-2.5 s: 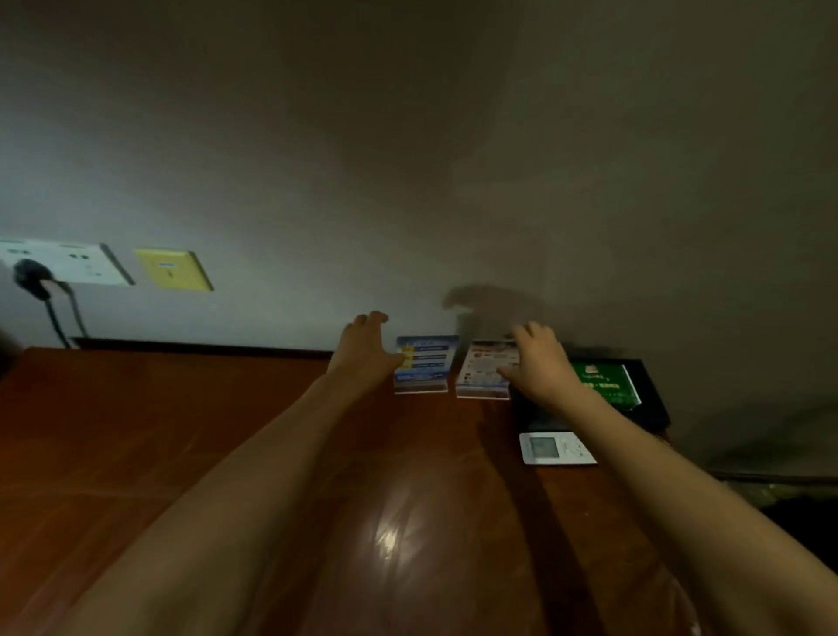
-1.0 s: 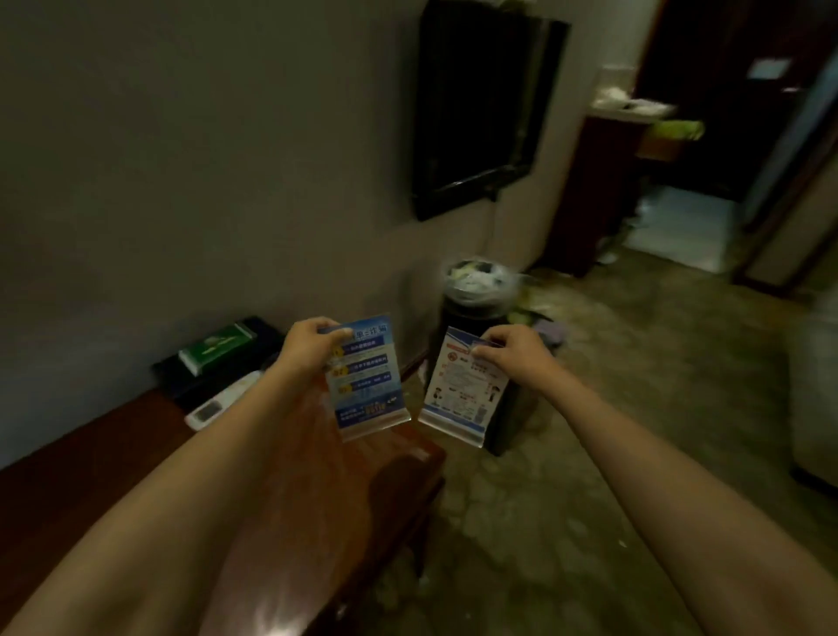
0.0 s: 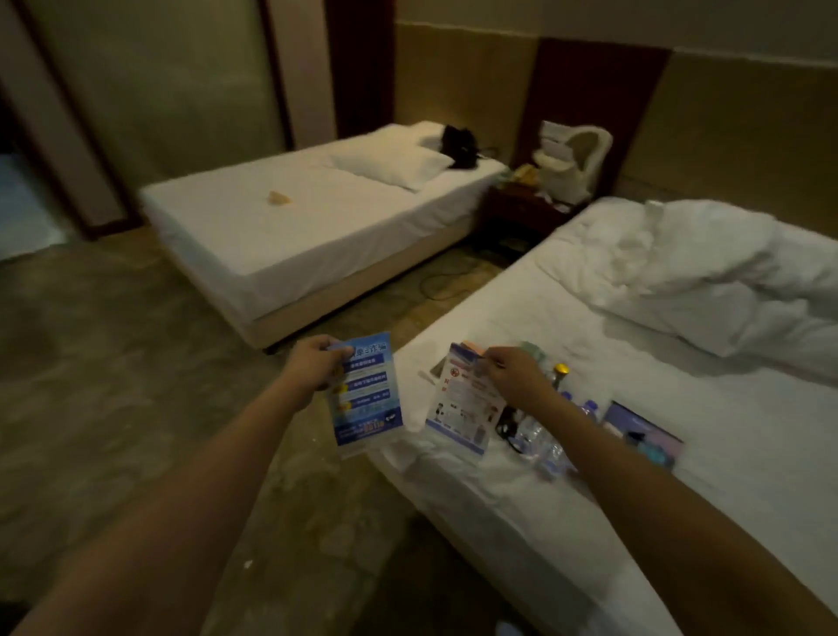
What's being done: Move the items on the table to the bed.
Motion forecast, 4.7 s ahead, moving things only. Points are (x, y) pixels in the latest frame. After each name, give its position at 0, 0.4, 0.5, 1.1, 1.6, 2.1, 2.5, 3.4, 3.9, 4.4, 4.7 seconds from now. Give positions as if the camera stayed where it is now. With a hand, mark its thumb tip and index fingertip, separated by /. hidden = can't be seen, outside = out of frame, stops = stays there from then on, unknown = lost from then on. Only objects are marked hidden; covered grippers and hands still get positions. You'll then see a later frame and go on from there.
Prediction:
blue acrylic sign stand: (364, 392) (513, 347) (538, 332) (575, 347) (564, 362) stops
white acrylic sign stand: (467, 400) (578, 379) (601, 364) (644, 390) (627, 406) stops
left hand: (359, 347)/(356, 353) (509, 312)/(508, 316) (530, 303)/(529, 307) (557, 336)/(562, 338) (548, 344)/(542, 343) (601, 331)/(599, 331) (712, 367)/(723, 366) unknown
right hand: (487, 362)/(485, 373) (612, 346)/(605, 355) (632, 342)/(626, 351) (677, 391)/(666, 393) (652, 407)/(663, 417) (671, 382)/(682, 387) (763, 423)/(785, 427) unknown

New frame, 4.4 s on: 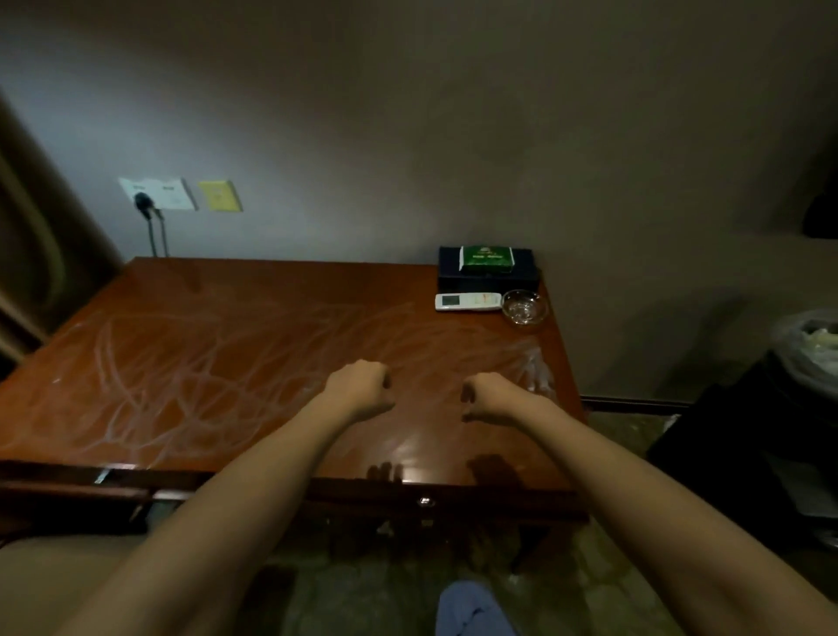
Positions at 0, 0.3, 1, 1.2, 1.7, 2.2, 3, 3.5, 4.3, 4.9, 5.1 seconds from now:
white remote control: (467, 302) (467, 302) (467, 302) (473, 301) (477, 307) (651, 376) hidden hidden hidden hidden hidden
glass ashtray: (524, 308) (524, 308) (524, 308) (523, 309) (528, 316) (731, 459) hidden hidden hidden hidden hidden
left hand: (394, 388)/(389, 383) (442, 331)/(438, 329) (456, 309)/(454, 289) (459, 308)/(458, 287) (463, 318)/(458, 305) (630, 393)/(630, 365) unknown
right hand: (462, 411)/(467, 394) (501, 342)/(506, 337) (521, 314)/(543, 317) (529, 316)/(546, 314) (537, 327)/(536, 322) (752, 498)/(762, 487) unknown

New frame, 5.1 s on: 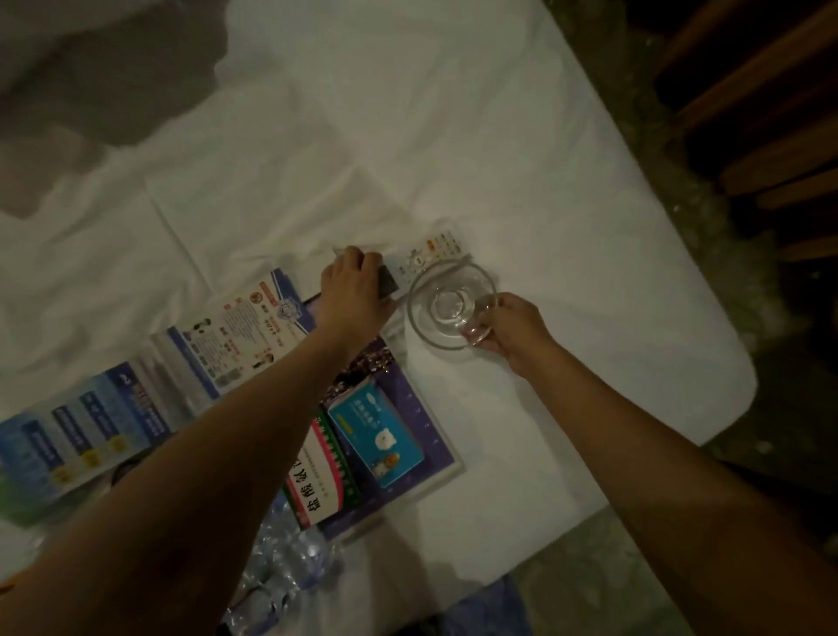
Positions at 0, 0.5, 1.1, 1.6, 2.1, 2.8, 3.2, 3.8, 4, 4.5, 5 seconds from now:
left hand: (397, 295)/(374, 257) (389, 334)/(376, 273) outside outside outside outside outside outside outside outside outside
right hand: (482, 327)/(476, 310) (543, 365)/(550, 345) outside outside outside outside outside outside outside outside outside

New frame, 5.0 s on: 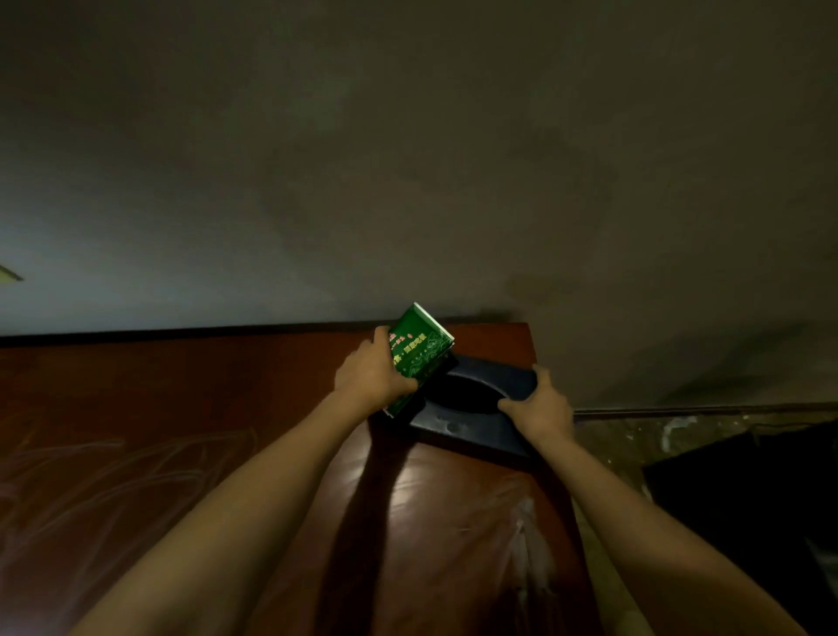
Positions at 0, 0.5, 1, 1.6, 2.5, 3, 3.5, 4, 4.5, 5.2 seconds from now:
green tissue pack: (414, 349) (501, 427) outside hidden hidden hidden hidden hidden hidden hidden
dark blue tissue box: (465, 405) (543, 529) outside hidden hidden hidden hidden hidden hidden hidden
left hand: (416, 380)/(390, 329) (495, 477)/(474, 394) outside unknown
right hand: (499, 396)/(536, 361) (603, 526)/(662, 491) outside unknown

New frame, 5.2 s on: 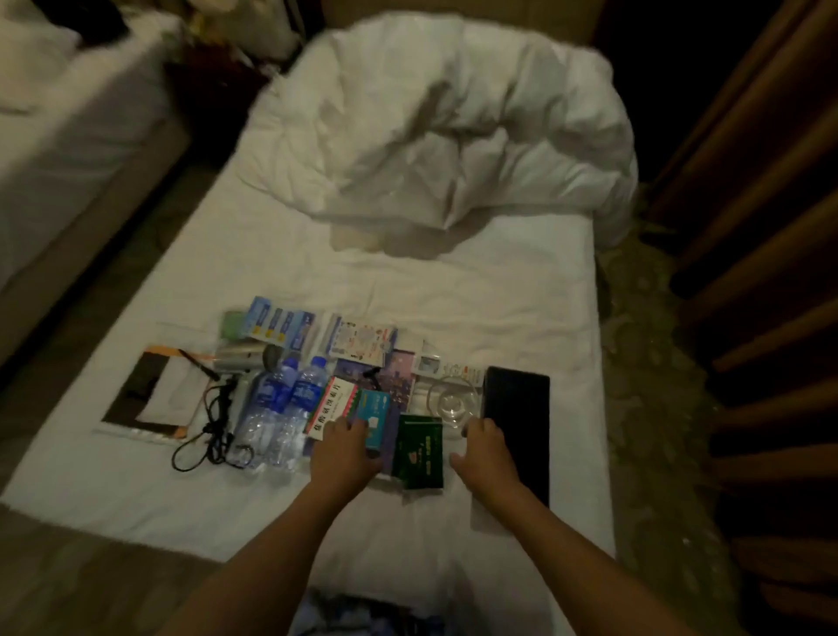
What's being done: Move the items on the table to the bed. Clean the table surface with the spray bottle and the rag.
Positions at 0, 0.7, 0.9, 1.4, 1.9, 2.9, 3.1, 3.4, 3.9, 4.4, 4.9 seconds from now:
left hand: (384, 448)/(363, 411) outside outside unknown
right hand: (449, 448)/(461, 427) outside outside outside unknown

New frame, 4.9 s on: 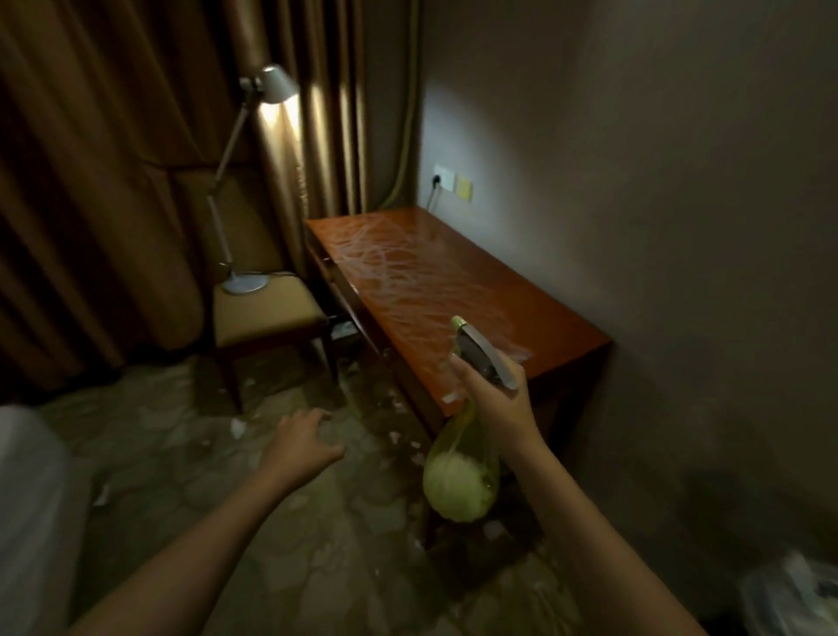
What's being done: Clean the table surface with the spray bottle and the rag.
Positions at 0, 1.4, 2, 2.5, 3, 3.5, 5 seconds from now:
green spray bottle: (463, 452) (376, 273) (377, 247) (368, 242) (362, 245) (349, 251) (315, 277)
left hand: (346, 442)/(328, 413) (304, 225)/(299, 220) (338, 195)/(337, 191) (341, 188)/(342, 185) (338, 183)/(341, 180) (323, 185)/(324, 182) (309, 196)/(312, 194)
right hand: (445, 360)/(453, 365) (369, 209)/(368, 207) (380, 196)/(376, 198) (376, 194)/(373, 194) (371, 197)/(367, 196) (351, 203)/(347, 205) (325, 230)/(320, 229)

